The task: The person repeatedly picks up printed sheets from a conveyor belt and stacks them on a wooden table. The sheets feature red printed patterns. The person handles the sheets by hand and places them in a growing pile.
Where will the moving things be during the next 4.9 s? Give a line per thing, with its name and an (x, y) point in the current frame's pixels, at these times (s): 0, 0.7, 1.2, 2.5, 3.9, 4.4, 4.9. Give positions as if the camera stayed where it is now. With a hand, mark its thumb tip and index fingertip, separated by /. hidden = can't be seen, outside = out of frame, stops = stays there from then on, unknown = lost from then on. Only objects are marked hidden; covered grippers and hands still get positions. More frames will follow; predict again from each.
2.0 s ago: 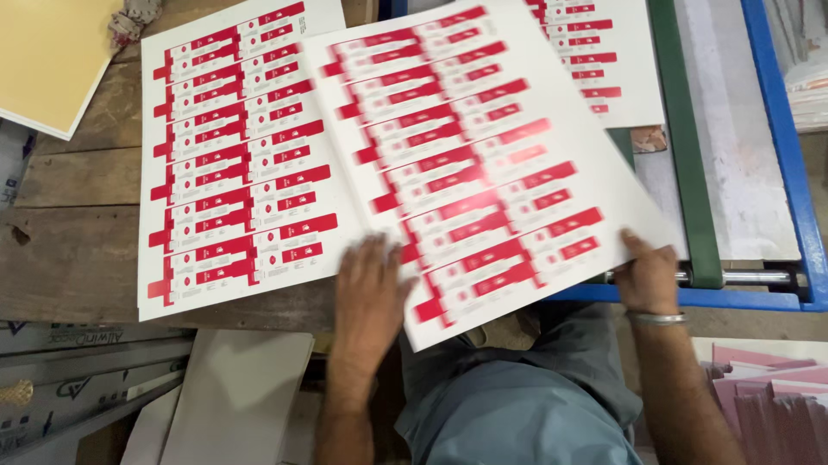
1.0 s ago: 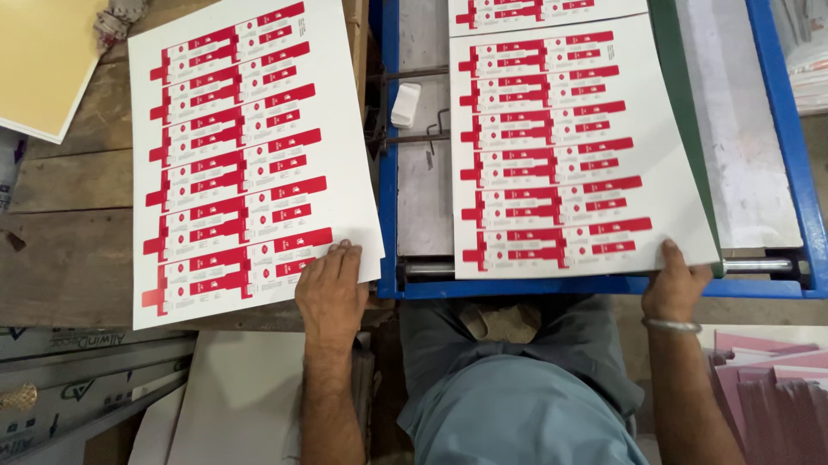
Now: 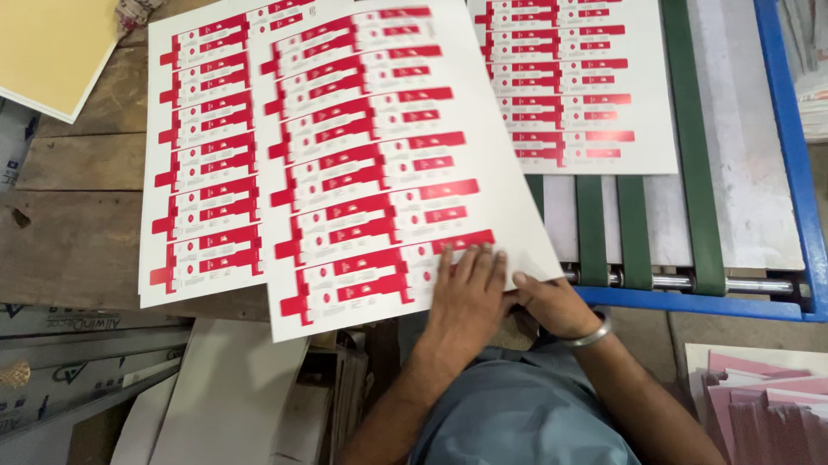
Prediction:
white sheet with red print: (395, 165) (587, 155) (570, 179) (575, 25) stops
white sheet with red print: (226, 155) (226, 155) (226, 155) (226, 155) (589, 178) (580, 99) outside
left hand: (500, 288)/(496, 251) (359, 248)/(358, 221) (363, 263)/(362, 238) (357, 276)/(344, 238) (357, 259)/(353, 237) (364, 272)/(362, 249) (310, 277)/(311, 237)
right hand: (518, 271)/(504, 249) (687, 251)/(708, 231) (673, 288)/(692, 275) (577, 378)/(585, 385) (683, 295)/(691, 283) (667, 176)/(684, 177) (621, 213)/(614, 207)

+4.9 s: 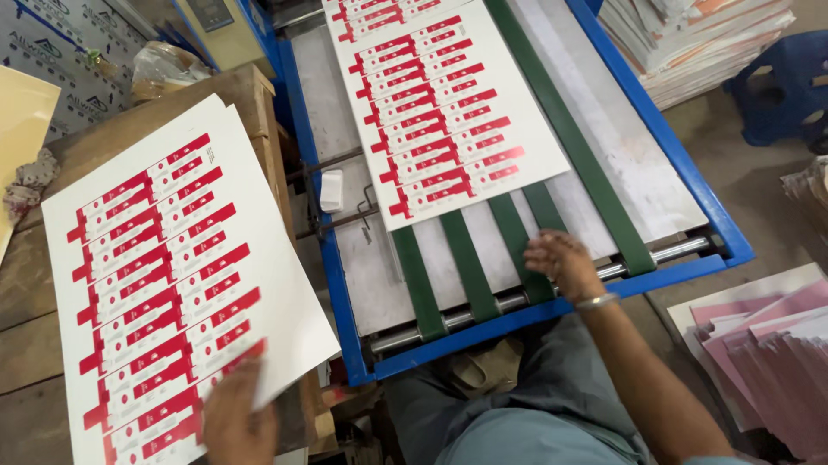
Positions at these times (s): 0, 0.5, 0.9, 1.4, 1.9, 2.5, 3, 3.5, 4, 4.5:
white sheet with red print: (175, 291) (347, 254) (494, 188) (496, 214) (476, 157) (416, 68) stops
white sheet with red print: hidden (174, 296) (174, 296) (174, 296) (174, 296) (262, 295) (440, 215) (508, 226) (487, 188) (466, 141)
left hand: (266, 399)/(257, 359) (449, 357)/(426, 324) (314, 365)/(300, 338) (311, 367)/(303, 341) (319, 371)/(310, 343) (384, 360)/(371, 321) (345, 363)/(316, 335) (317, 367)/(306, 340) (316, 369)/(310, 342) (316, 385)/(305, 350)
right hand: (547, 236)/(541, 231) (478, 306)/(469, 287) (594, 241)/(603, 228) (607, 280)/(617, 263) (561, 219)/(560, 214) (464, 326)/(446, 310) (564, 244)/(563, 249) (620, 291)/(628, 276) (586, 244)/(599, 229) (562, 237)/(555, 237)

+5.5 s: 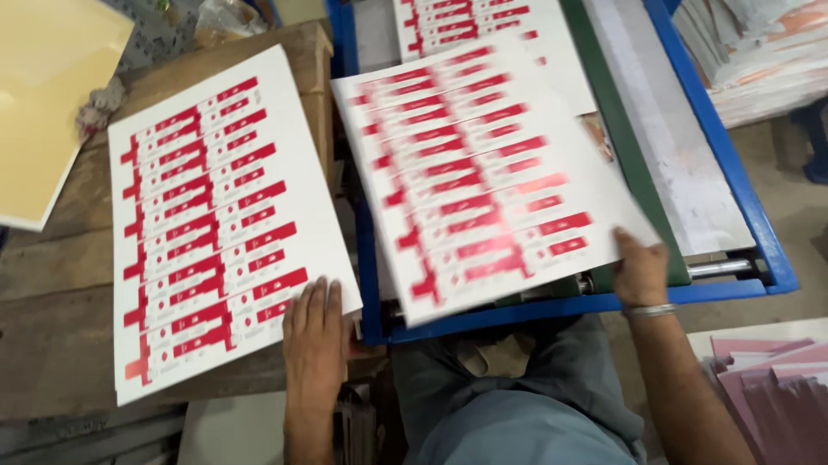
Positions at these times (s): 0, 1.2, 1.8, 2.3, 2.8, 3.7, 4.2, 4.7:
white sheet with red print: (485, 181) (491, 136) (366, 120) (366, 120) (366, 120) hidden hidden hidden
white sheet with red print: (220, 226) (220, 226) (297, 217) (459, 156) (491, 208) (392, 78) stops
white sheet with red print: hidden hidden (200, 224) (200, 224) (200, 224) (184, 233) (320, 222) (504, 160)
left hand: (348, 317)/(333, 284) (341, 319)/(330, 291) (430, 301)/(423, 269) (346, 304)/(328, 275) (323, 310)/(319, 286) (281, 314)/(277, 284) (471, 323)/(453, 283) (327, 297)/(321, 267)
right hand: (619, 229)/(626, 230) (596, 217)/(589, 215) (476, 289)/(459, 271) (606, 221)/(615, 207) (643, 276)/(648, 262) (577, 242)/(569, 238) (484, 281)/(477, 265) (634, 221)/(642, 201)

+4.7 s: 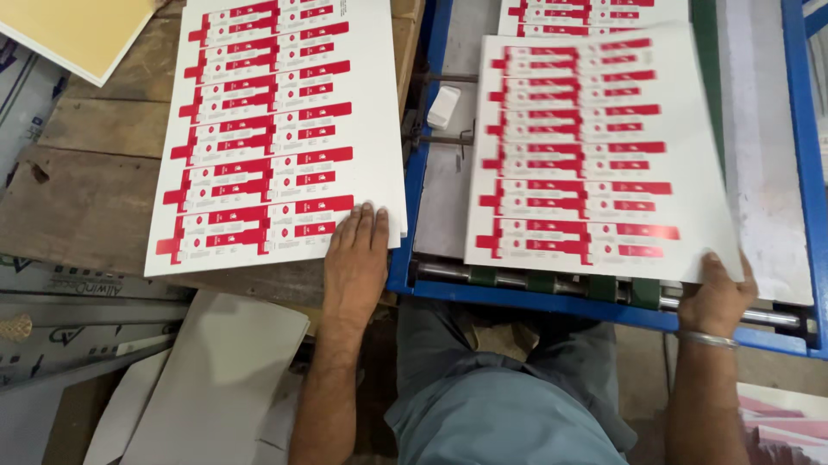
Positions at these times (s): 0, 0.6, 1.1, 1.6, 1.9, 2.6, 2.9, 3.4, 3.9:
white sheet with red print: (595, 152) (593, 201) (577, 141) (611, 10) stops
white sheet with red print: (278, 129) (278, 129) (278, 129) (328, 142) (405, 155) (598, 184) (594, 197) (608, 155) (625, 32)
white sheet with red print: hidden hidden hidden (173, 175) (173, 175) (270, 118) (283, 120) (283, 120) (281, 130)
left hand: (378, 241)/(380, 210) (367, 256)/(371, 222) (364, 261)/(365, 226) (465, 248)/(462, 207) (497, 279)/(482, 229) (359, 196)/(346, 181) (371, 239)/(366, 218) (379, 246)/(373, 224) (325, 225)/(321, 202)
right hand: (710, 254)/(724, 236) (701, 316)/(714, 295) (658, 241)/(658, 235) (563, 257)/(542, 237) (555, 236)/(552, 207) (700, 302)/(718, 282) (686, 321)/(698, 309) (681, 255)/(695, 251) (648, 272)/(640, 261)

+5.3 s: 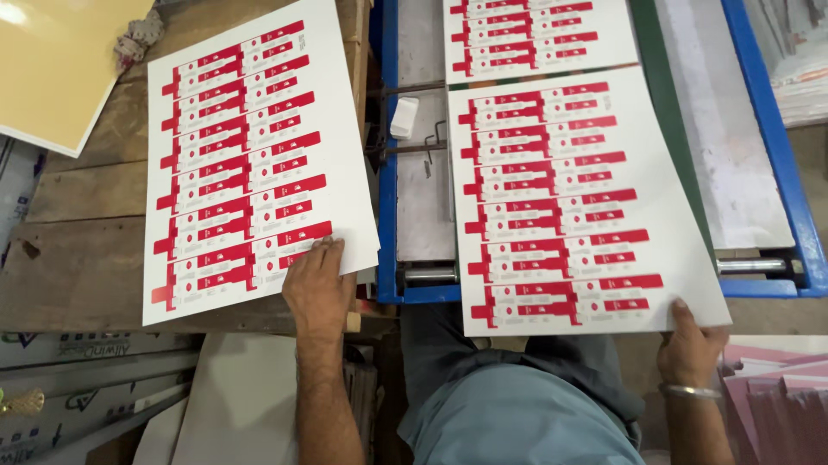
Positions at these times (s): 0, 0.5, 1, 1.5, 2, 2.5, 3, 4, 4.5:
white sheet with red print: (569, 204) (561, 157) (543, 89) (543, 89) (543, 89) (543, 89) hidden hidden hidden
white sheet with red print: (252, 161) (252, 161) (232, 171) (374, 183) (549, 139) (559, 186) (542, 124) (422, 74) (422, 74)
white sheet with red print: hidden hidden hidden (174, 206) (174, 206) (174, 206) (174, 206) (320, 184) (505, 149)
left hand: (348, 261)/(339, 240) (351, 267)/(337, 239) (326, 269)/(323, 242) (490, 302)/(483, 264) (352, 254)/(331, 223) (341, 248)/(342, 224) (346, 247)/(337, 226) (425, 269)/(395, 227) (350, 239)/(339, 213)
right hand: (677, 299)/(690, 284) (652, 230)/(656, 220) (629, 276)/(617, 266) (515, 272)/(499, 253) (676, 223)/(688, 207) (683, 297)/(691, 283) (649, 216)/(651, 207) (571, 216)/(570, 193) (687, 232)/(700, 211)

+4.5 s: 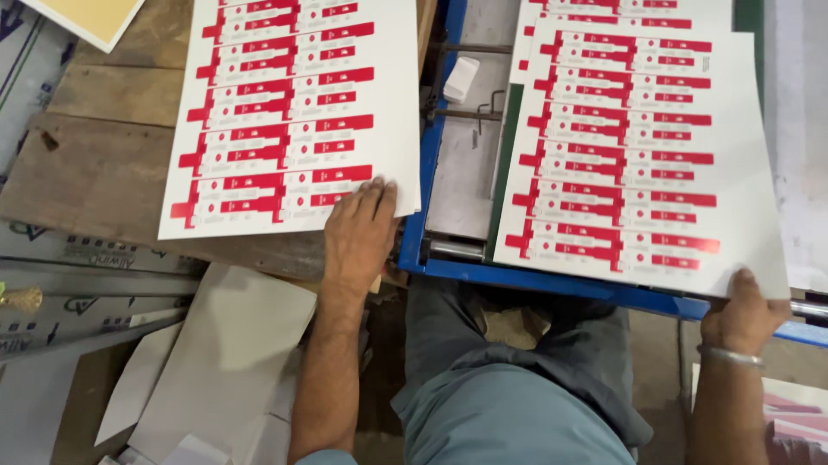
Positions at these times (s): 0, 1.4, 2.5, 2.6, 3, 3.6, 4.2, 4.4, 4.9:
white sheet with red print: (634, 155) outside outside outside outside outside hidden hidden hidden
white sheet with red print: (295, 101) (295, 101) (480, 115) (536, 118) (635, 166) (627, 106) (650, 26) stops
white sheet with red print: hidden hidden (313, 70) (313, 70) (313, 70) (313, 70) (379, 95) (453, 125) (638, 122)
left hand: (395, 213)/(391, 184) (384, 231)/(382, 197) (535, 281)/(522, 236) (477, 260)/(462, 214) (381, 226)/(383, 196) (386, 226)/(384, 201) (426, 245)/(426, 205) (530, 291)/(523, 241) (393, 222)/(375, 189)
right hand: (743, 270)/(761, 251) (689, 236)/(704, 226) (599, 222)/(594, 216) (661, 225)/(669, 210) (719, 289)/(744, 273) (691, 213)/(693, 209) (570, 255)/(553, 235) (541, 244)/(530, 227) (731, 236)/(756, 233)

